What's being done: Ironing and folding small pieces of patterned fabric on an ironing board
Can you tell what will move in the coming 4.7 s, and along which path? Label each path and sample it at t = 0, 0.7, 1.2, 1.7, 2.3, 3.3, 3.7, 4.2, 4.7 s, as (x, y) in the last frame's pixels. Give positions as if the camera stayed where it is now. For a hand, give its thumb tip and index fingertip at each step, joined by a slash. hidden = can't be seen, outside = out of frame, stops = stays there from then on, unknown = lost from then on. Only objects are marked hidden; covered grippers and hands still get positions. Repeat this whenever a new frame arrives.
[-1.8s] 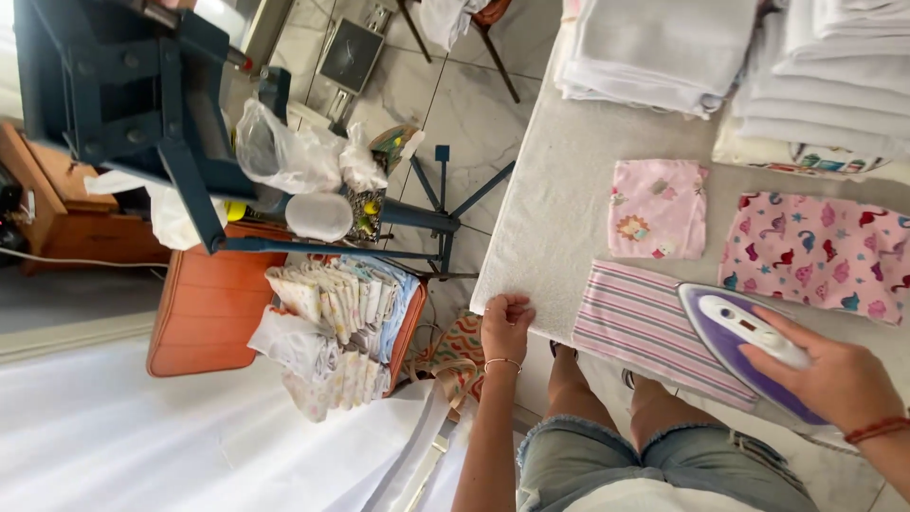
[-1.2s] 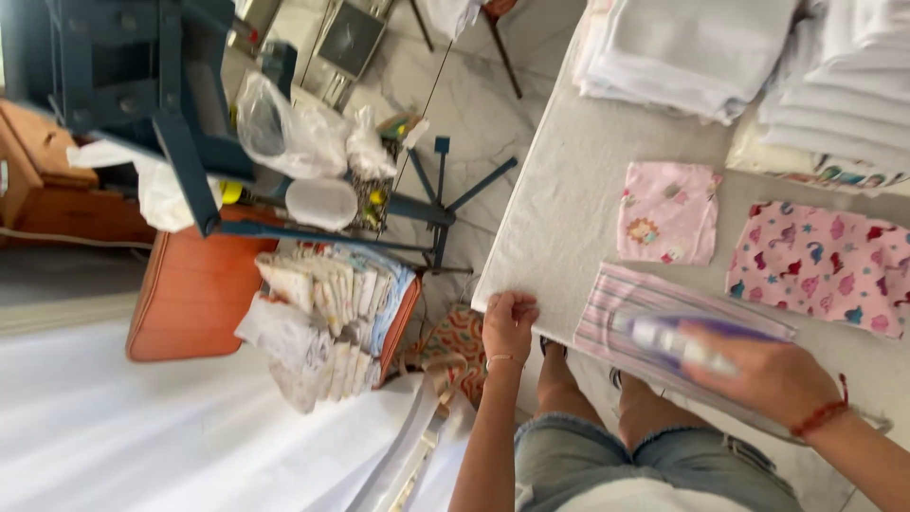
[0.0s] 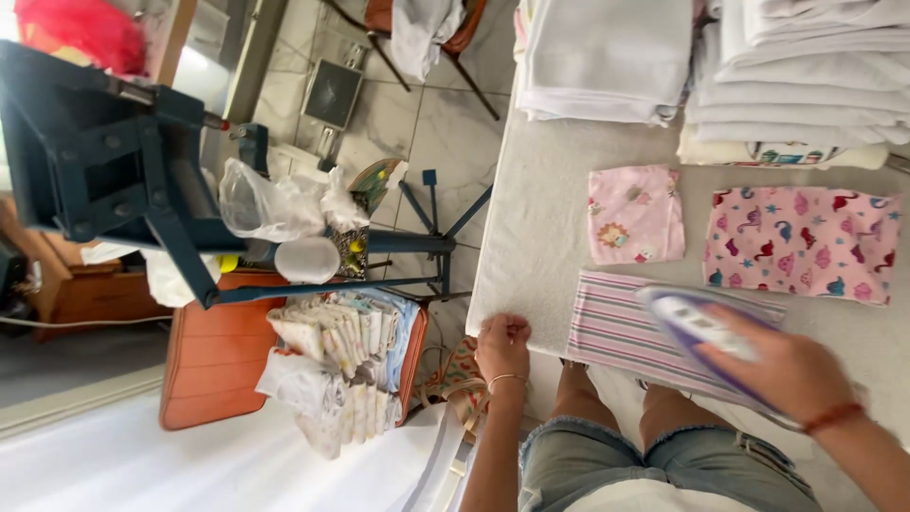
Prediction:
purple and white iron: (718, 343) (656, 328) (875, 398) (900, 403) (878, 393) (856, 373) (765, 373) (656, 344) (648, 338)
pink striped fabric piece: (633, 327) (633, 327) (674, 335) (809, 267) (758, 240) stops
light pink animal-print fabric piece: (636, 215) (636, 215) (636, 215) (636, 215) (626, 206) (617, 307) (623, 319) (602, 306) (588, 302)
left hand: (524, 333)/(522, 328) (525, 319)/(522, 305) (640, 329)/(620, 332) (885, 268)/(872, 239) (648, 264)/(643, 245) (671, 353)/(679, 309) (548, 314)/(541, 302) (531, 306)/(523, 308) (525, 277)/(521, 287)
right hand: (710, 358)/(710, 309) (624, 352)/(615, 316) (877, 397)/(909, 359) (889, 400)/outside (873, 392)/(900, 360) (859, 369)/(883, 342) (770, 375)/(787, 328) (646, 376)/(621, 331) (647, 368)/(621, 328)

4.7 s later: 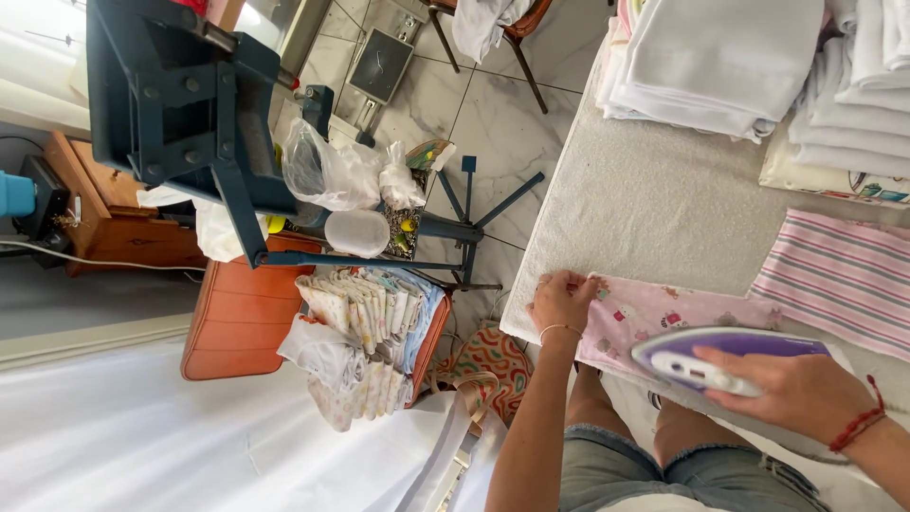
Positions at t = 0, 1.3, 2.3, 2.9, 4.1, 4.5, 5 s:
purple and white iron: (725, 368) (660, 356) (674, 338) (636, 343) (648, 321) (754, 345) (658, 321)
light pink animal-print fabric piece: (661, 319) (708, 327) stops
left hand: (594, 280)/(587, 289) (581, 358)/(580, 368) (536, 327)/(539, 329) (594, 260)/(582, 261) (571, 255)/(573, 260) (573, 253)/(573, 258) (563, 254)/(570, 252)
right hand: (716, 398)/(696, 352) (654, 375)/(656, 328) (663, 361)/(653, 316) (628, 337)/(654, 298) (632, 312)/(656, 280) (762, 333)/(792, 310) (634, 310)/(653, 282)

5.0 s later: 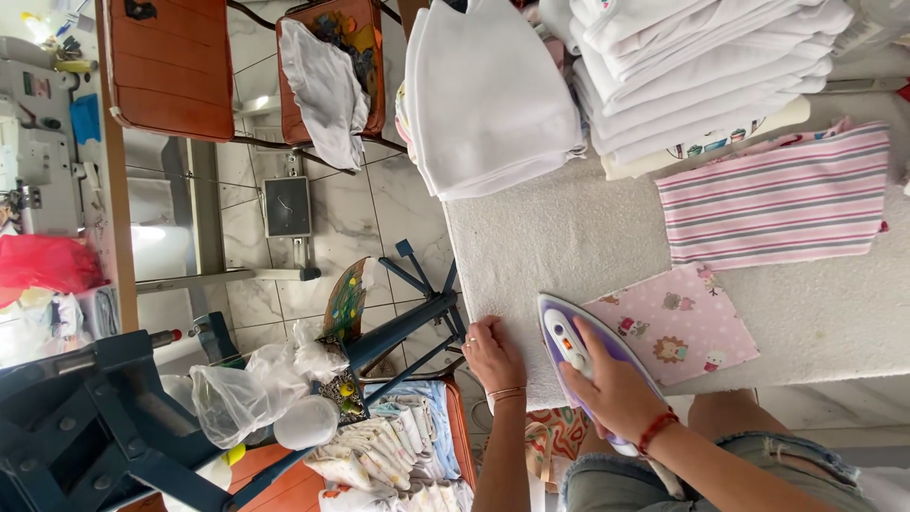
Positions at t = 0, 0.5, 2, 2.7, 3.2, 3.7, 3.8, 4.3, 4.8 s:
purple and white iron: (593, 363) (605, 363) (672, 331) (599, 361) (600, 371) (605, 366) (619, 381) (642, 390) (673, 362)
left hand: (491, 330)/(497, 323) (473, 319)/(472, 308) (516, 329)/(518, 324) (526, 319)/(517, 321) (520, 315)/(511, 304) (515, 315)/(516, 306) stops
right hand: (564, 370)/(572, 323) (554, 376)/(564, 329) (653, 364)/(630, 310) (586, 386)/(577, 338) (579, 387)/(579, 342) (579, 386)/(575, 339) (589, 403)/(585, 349) (601, 425)/(580, 372) (611, 387)/(605, 332)

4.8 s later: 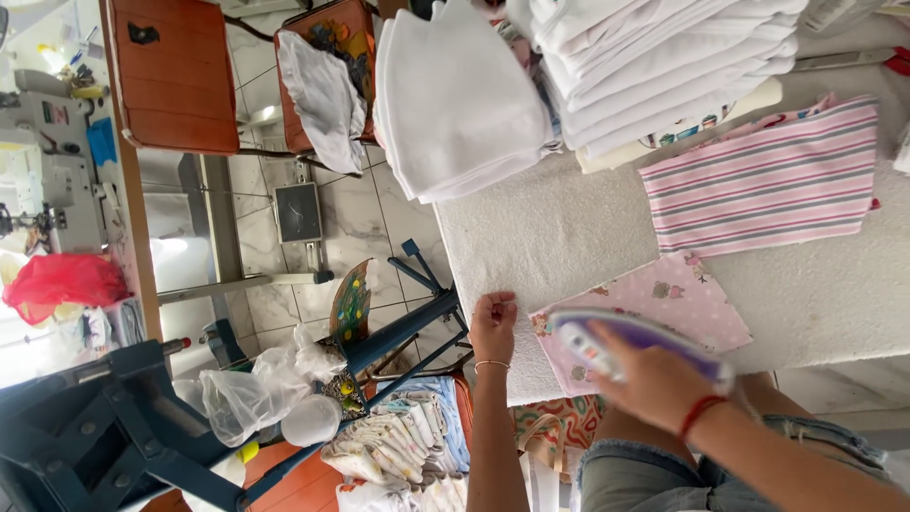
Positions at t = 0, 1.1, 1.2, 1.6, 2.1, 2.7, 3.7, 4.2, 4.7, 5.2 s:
purple and white iron: (633, 351) (821, 327) (807, 319) (878, 330) outside stops
pink striped fabric piece: (764, 182) (764, 182) (764, 182) (764, 182) (764, 182) (764, 182) (791, 214) hidden hidden hidden
light pink animal-print fabric piece: (647, 310) (662, 324) (657, 322) (670, 321) (695, 327) (891, 202) (881, 182) outside outside outside
left hand: (511, 306)/(511, 298) (661, 241)/(670, 244) (658, 241)/(669, 242) (649, 278)/(637, 275) (614, 348)/(591, 337) (710, 208)/(692, 209) (863, 229)/(829, 219) outside outside outside
right hand: (597, 377)/(592, 323) (757, 339)/(766, 289) (741, 328)/(754, 285) (820, 335)/(829, 277) outside outside/(904, 163) (822, 216)/(782, 120) outside outside outside

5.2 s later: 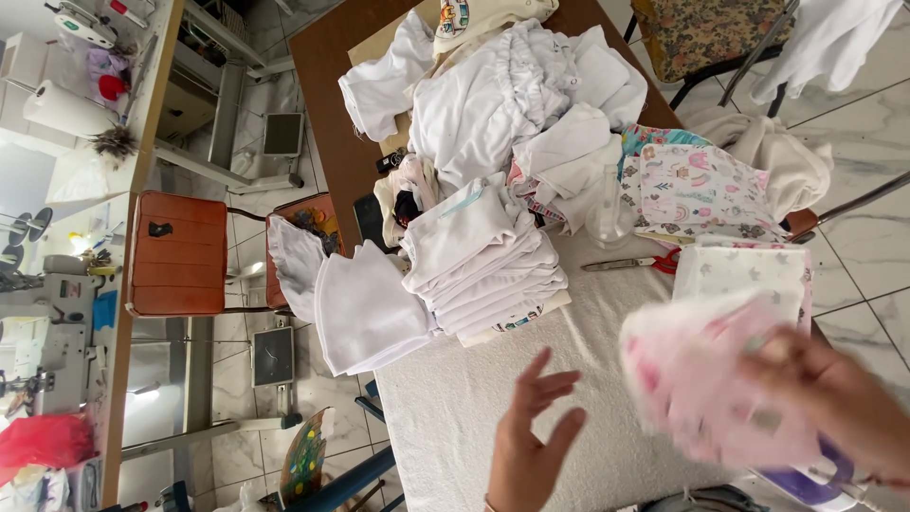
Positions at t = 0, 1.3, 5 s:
light pink animal-print fabric piece: (711, 381) (742, 299) hidden
left hand: (583, 414)/(547, 353) (563, 438)/(502, 364) unknown
right hand: (748, 373)/(745, 359) (571, 166)/(560, 133) unknown

